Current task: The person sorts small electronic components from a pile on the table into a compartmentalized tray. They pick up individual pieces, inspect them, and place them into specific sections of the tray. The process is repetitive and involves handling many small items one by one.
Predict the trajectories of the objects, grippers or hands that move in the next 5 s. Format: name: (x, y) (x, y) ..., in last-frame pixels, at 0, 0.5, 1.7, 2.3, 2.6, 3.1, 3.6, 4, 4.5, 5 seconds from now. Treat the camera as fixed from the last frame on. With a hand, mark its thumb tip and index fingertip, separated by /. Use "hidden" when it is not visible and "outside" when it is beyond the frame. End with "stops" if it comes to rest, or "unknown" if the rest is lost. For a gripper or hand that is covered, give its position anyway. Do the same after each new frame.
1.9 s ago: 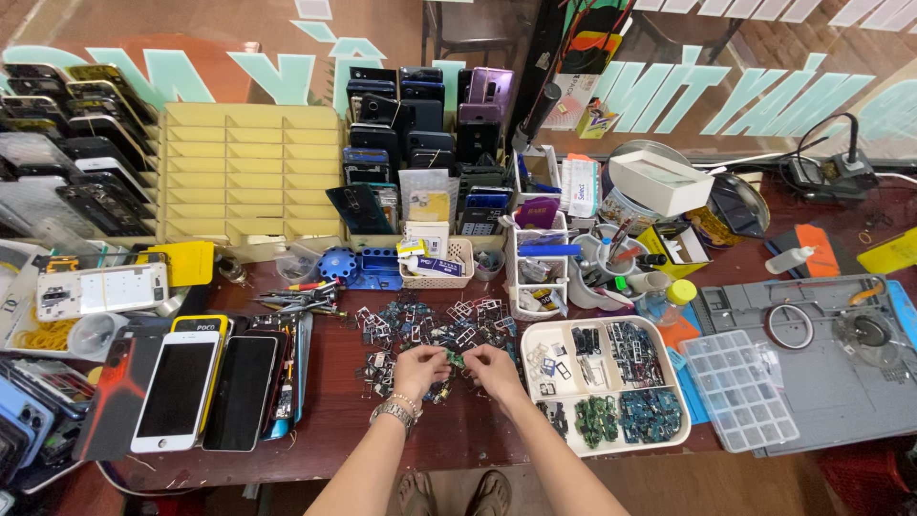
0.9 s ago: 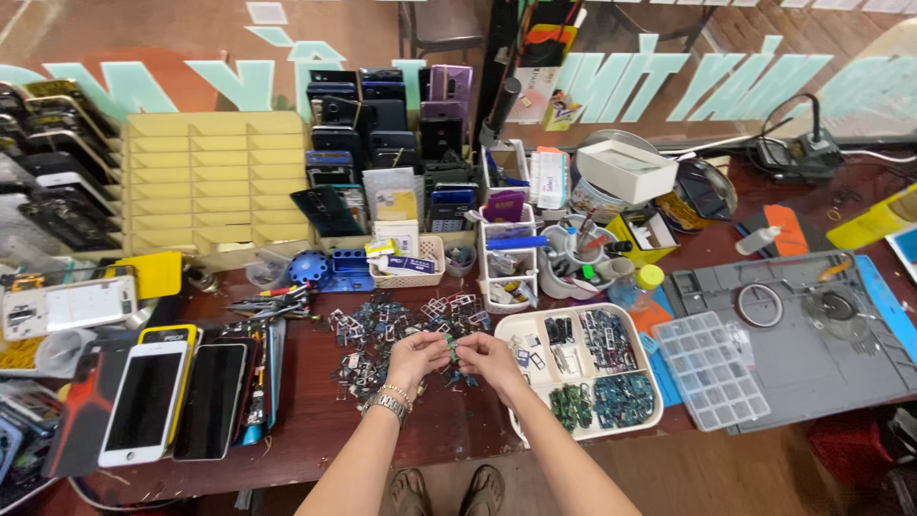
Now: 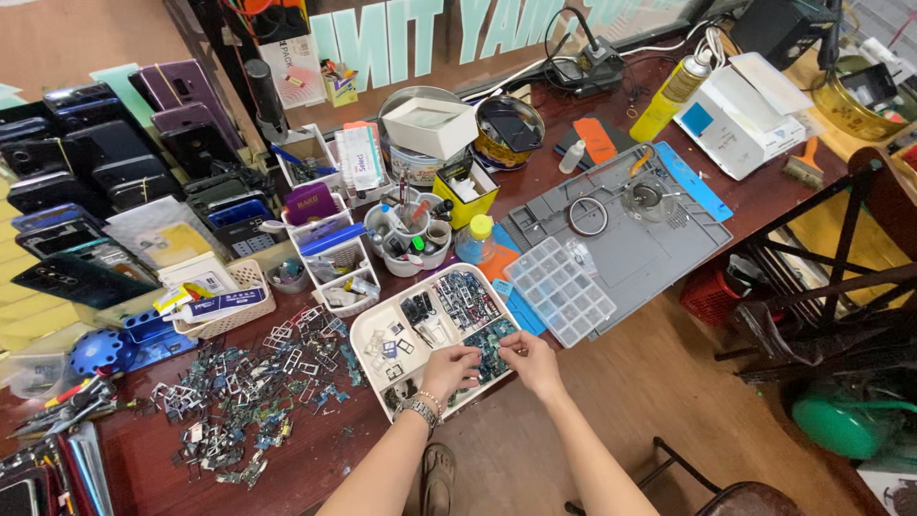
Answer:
small green circuit board: (474, 354) (451, 365) hidden hidden hidden hidden hidden hidden hidden hidden
small dark circuit board: hidden hidden hidden hidden hidden hidden hidden (279, 382) (351, 368) (422, 348)
left hand: (474, 355)/(480, 353) (437, 373)/(438, 368) (294, 403)/(294, 397) (285, 406)/(285, 398) (290, 411)/(290, 402) (298, 421)/(288, 407) (288, 397)/(283, 391) (281, 388)/(272, 376) (348, 363)/(347, 361) (417, 349)/(418, 344)
right hand: (502, 350)/(504, 343) (460, 375)/(465, 364) (315, 399)/(310, 384) (317, 384)/(315, 366) (307, 398)/(306, 383) (322, 369)/(329, 365) (329, 365)/(320, 364) (326, 369)/(325, 361) (354, 356)/(352, 354) (429, 339)/(427, 338)

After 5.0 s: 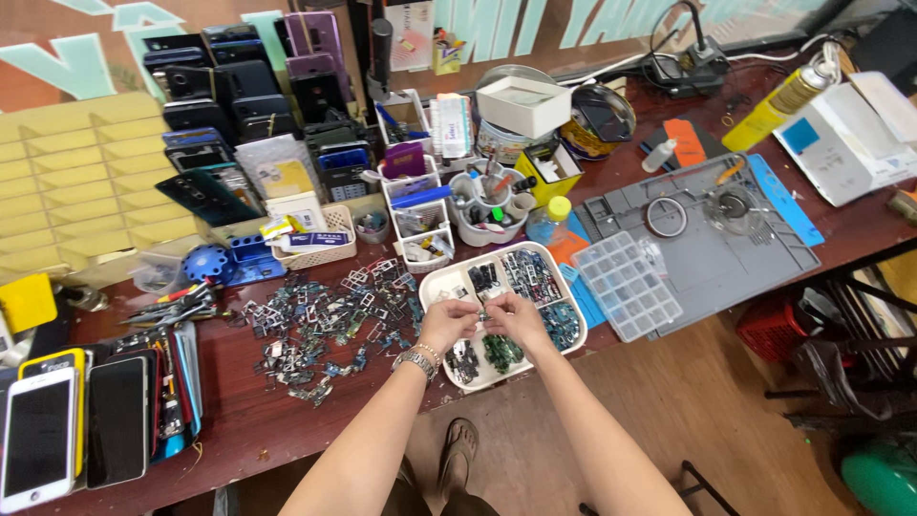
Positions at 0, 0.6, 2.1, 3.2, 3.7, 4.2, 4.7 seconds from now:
small dark circuit board: (481, 315) (522, 328) hidden hidden hidden hidden hidden
small green circuit board: hidden hidden (359, 338) (502, 341) hidden hidden hidden
left hand: (477, 316)/(477, 311) (503, 334)/(505, 334) (349, 349)/(345, 342) (483, 335)/(487, 334) (473, 333)/(478, 329) (381, 321)/(388, 319) (331, 327)/(330, 323)
right hand: (490, 308)/(488, 308) (529, 334)/(531, 332) (368, 321)/(374, 316) (512, 348)/(514, 345) (489, 341)/(496, 336) (406, 325)/(410, 321) (362, 315)/(368, 300)

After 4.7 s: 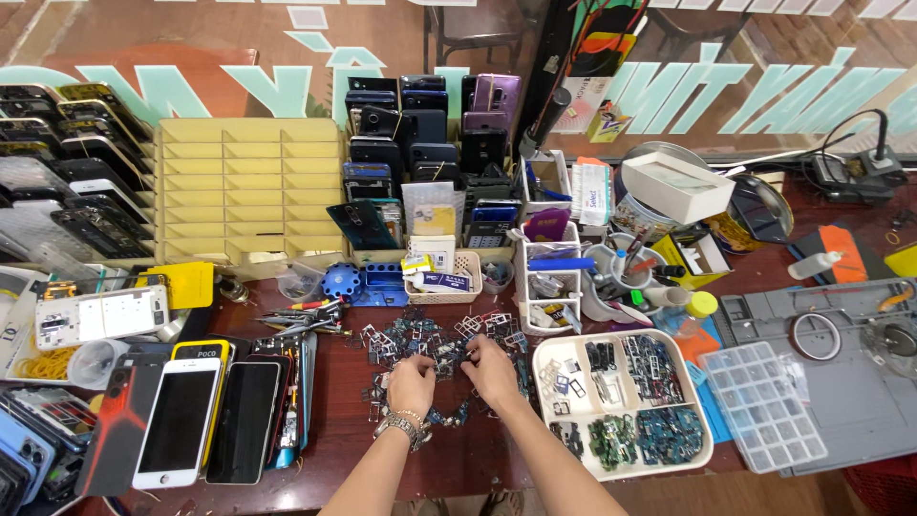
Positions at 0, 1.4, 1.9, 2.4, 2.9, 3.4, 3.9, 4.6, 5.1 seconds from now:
dark SIM card tray: hidden (478, 352) (510, 343) (607, 357) (637, 345) hidden hidden hidden hidden
left hand: (430, 369)/(430, 364) (459, 357)/(459, 355) (505, 359)/(501, 349) (595, 363)/(598, 360) (605, 367)/(609, 358) (525, 356)/(529, 351) (429, 367)/(427, 360) (432, 368)/(432, 361) (478, 364)/(477, 362)
right hand: (465, 366)/(472, 351) (486, 349)/(485, 344) (517, 357)/(515, 354) (613, 364)/(615, 364) (639, 354)/(639, 349) (544, 357)/(543, 354) (470, 371)/(470, 364) (458, 370)/(465, 366) (482, 355)/(481, 351)

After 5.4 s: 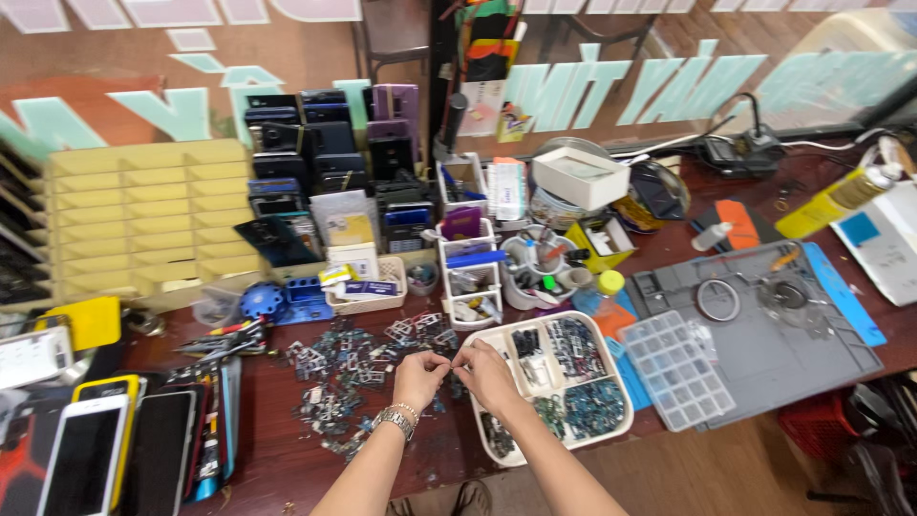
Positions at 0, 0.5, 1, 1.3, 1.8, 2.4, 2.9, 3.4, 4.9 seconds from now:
tiny silver phone part: (451, 364) (541, 369) hidden hidden hidden hidden hidden hidden hidden
tiny silver phone part: hidden hidden hidden hidden hidden (412, 359) (471, 359) (542, 373) hidden
left hand: (446, 366)/(444, 367) (513, 375)/(518, 371) (509, 374)/(513, 364) (445, 368)/(448, 365) (393, 372)/(387, 370) (410, 363)/(410, 361) (470, 362)/(472, 361) (526, 379)/(532, 375) (381, 358)/(377, 350)
right hand: (460, 372)/(462, 366) (547, 373)/(551, 371) (523, 358)/(525, 358) (468, 359)/(472, 358) (412, 377)/(414, 369) (414, 360)/(410, 353) (478, 360)/(476, 359) (551, 376)/(550, 373) (402, 382)/(398, 349)

